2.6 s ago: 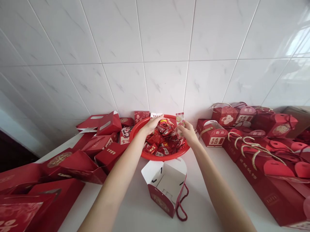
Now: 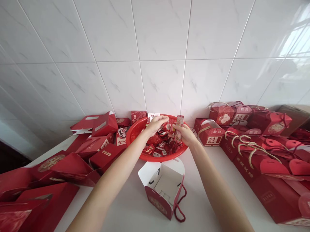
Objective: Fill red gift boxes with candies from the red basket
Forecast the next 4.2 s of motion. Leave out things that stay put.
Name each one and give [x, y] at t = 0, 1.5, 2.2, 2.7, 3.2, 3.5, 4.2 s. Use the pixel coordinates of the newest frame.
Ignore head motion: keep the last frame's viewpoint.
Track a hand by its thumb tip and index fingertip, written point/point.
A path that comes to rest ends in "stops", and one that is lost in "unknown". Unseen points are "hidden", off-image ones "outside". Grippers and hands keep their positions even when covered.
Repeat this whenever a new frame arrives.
handful of wrapped candies with long pink packet: [179, 126] [184, 128] [184, 127] [184, 128] [185, 127] [185, 127] [193, 118]
left hand: [171, 121]/[170, 120] [170, 148]/[174, 146] [163, 136]/[168, 134] [166, 129]/[164, 133] [169, 143]/[172, 144] [169, 146]/[169, 143] [173, 137]/[171, 137]
right hand: [170, 125]/[171, 125] [180, 120]/[182, 122] [179, 120]/[182, 122] [179, 120]/[182, 122] [179, 120]/[182, 122] [179, 120]/[183, 122] [185, 112]/[185, 114]

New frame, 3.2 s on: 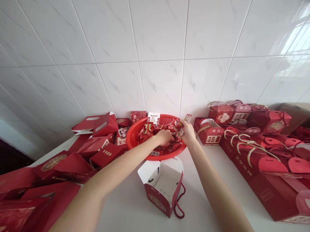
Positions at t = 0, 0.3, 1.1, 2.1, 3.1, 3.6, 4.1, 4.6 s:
red gift box with rope handle: [162, 186] [162, 186] [162, 186] [162, 189] hidden hidden [166, 194] [173, 200]
handful of wrapped candies with long pink packet: [183, 126] [183, 126] [190, 118] [162, 190] [162, 186] [161, 187] [162, 190] [169, 196]
left hand: [168, 142]/[171, 143] [169, 145]/[169, 142] [171, 136]/[169, 137] [150, 203]/[156, 174] unknown
right hand: [178, 119]/[181, 121] [178, 120]/[181, 121] [182, 111]/[183, 114] [157, 173]/[162, 173] [161, 175]/[158, 173] [160, 180]/[154, 178] [156, 189]/[161, 194] [160, 193]/[172, 195]

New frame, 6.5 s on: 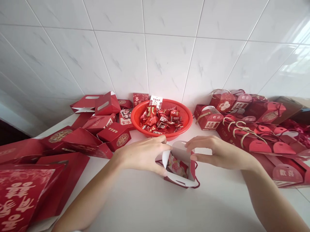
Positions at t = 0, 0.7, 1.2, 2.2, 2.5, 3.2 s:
red gift box with rope handle: [180, 167] [183, 169] [182, 169] [184, 165] [185, 167] [195, 164]
left hand: [168, 176]/[171, 157] [179, 163]/[171, 160] [178, 164]/[180, 158] [177, 159]/[179, 148] [178, 151]/[183, 139] [209, 179]/[210, 133]
right hand: [191, 157]/[188, 157] [189, 159]/[186, 154] [191, 154]/[192, 156] [188, 158]/[186, 157] [187, 161]/[184, 159] [191, 150]/[194, 144]

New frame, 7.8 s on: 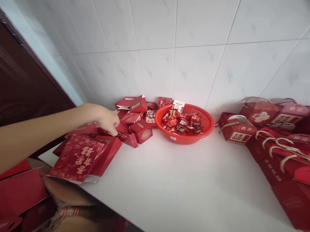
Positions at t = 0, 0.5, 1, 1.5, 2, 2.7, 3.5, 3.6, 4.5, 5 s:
red floral gift pouch with gold characters: [79, 159] [82, 167] [120, 166] [206, 159] [202, 165] [192, 157] [187, 157] [187, 157] [183, 159] [183, 159]
left hand: [117, 135]/[114, 132] [104, 155]/[107, 133] [137, 140]/[130, 144] [194, 134]/[195, 157] [185, 147]/[192, 174] [197, 137]/[197, 140] [189, 143]/[188, 144] [188, 145]/[188, 144] [188, 121]/[188, 119] [187, 136]/[191, 132]

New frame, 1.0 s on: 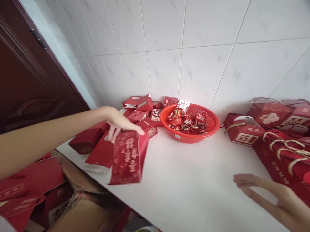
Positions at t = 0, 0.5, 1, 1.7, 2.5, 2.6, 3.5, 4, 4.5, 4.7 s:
red floral gift pouch with gold characters: [128, 157] [209, 155] [205, 162] [196, 154] [190, 154] [190, 154] [187, 157] stops
left hand: [144, 135]/[137, 139] [198, 131]/[198, 154] [189, 144]/[195, 171] [200, 134]/[200, 137] [193, 140]/[192, 142] [192, 142]/[192, 142] [193, 120]/[193, 118] [191, 135]/[196, 131] [196, 117]/[198, 118] [197, 116]/[200, 118]

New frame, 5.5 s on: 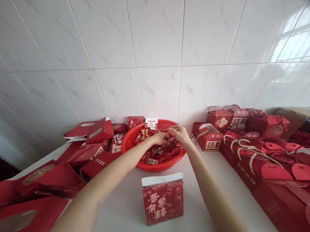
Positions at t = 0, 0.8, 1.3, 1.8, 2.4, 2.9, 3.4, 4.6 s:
small dark red and white candy packet: hidden [175, 125] [175, 125] [177, 126] [177, 125] [177, 126] [176, 127] [170, 130]
left hand: [168, 145]/[167, 145] [166, 132]/[167, 128] [166, 135]/[169, 134] [174, 157]/[174, 147] [171, 147]/[173, 145] [165, 133]/[170, 126] [165, 136]/[170, 133] [166, 124]/[169, 122]
right hand: [170, 129]/[170, 129] [172, 128]/[174, 126] [172, 124]/[175, 127] [173, 124]/[176, 126] [174, 123]/[177, 127] [175, 123]/[176, 126] [173, 124]/[175, 127] [167, 129]/[170, 130]

